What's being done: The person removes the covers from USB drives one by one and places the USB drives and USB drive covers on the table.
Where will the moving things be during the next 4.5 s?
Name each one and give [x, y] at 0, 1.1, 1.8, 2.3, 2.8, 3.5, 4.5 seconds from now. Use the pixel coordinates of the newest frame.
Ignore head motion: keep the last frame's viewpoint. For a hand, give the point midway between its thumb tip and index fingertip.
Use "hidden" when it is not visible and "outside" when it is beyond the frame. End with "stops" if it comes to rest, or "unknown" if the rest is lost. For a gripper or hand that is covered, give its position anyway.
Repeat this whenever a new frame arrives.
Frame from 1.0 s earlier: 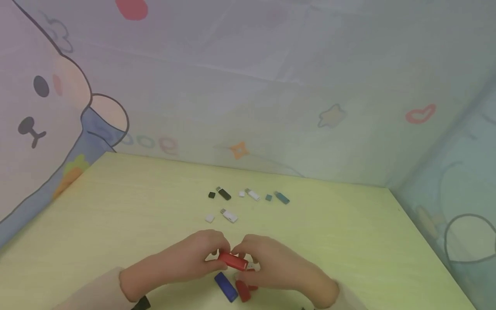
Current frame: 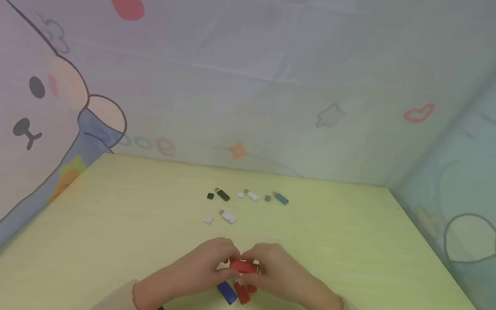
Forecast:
red USB drive: [249, 268] [252, 267] [253, 268] [259, 252] [273, 223] [271, 197] [262, 202]
red USB cover: [235, 264] [237, 265] [237, 265] [239, 250] [236, 223] [246, 199] [244, 199]
left hand: [239, 265] [243, 264] [243, 265] [240, 249] [236, 226] [246, 203] [244, 201]
right hand: [237, 266] [238, 266] [239, 266] [252, 253] [265, 225] [263, 198] [257, 201]

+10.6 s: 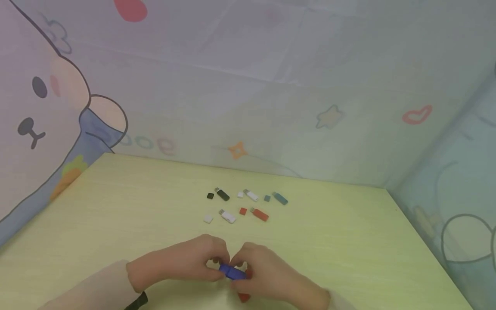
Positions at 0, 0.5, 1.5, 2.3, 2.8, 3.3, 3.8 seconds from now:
dark blue USB drive: [237, 274] [245, 274] [249, 274] [248, 273] [248, 272] [250, 269] [257, 264]
dark blue USB cover: [224, 269] [231, 271] [236, 270] [233, 270] [234, 269] [235, 265] [239, 258]
left hand: [225, 268] [233, 270] [242, 266] [242, 264] [242, 264] [242, 260] [244, 253]
right hand: [230, 271] [233, 272] [236, 274] [234, 267] [234, 269] [236, 268] [243, 261]

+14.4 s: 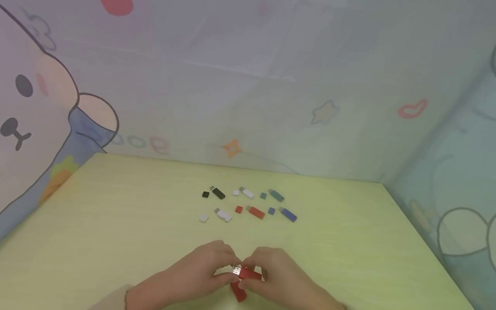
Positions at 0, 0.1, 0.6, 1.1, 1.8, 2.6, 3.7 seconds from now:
right hand: [238, 270] [237, 270] [234, 276] [233, 279] [233, 277] [234, 280] [239, 277]

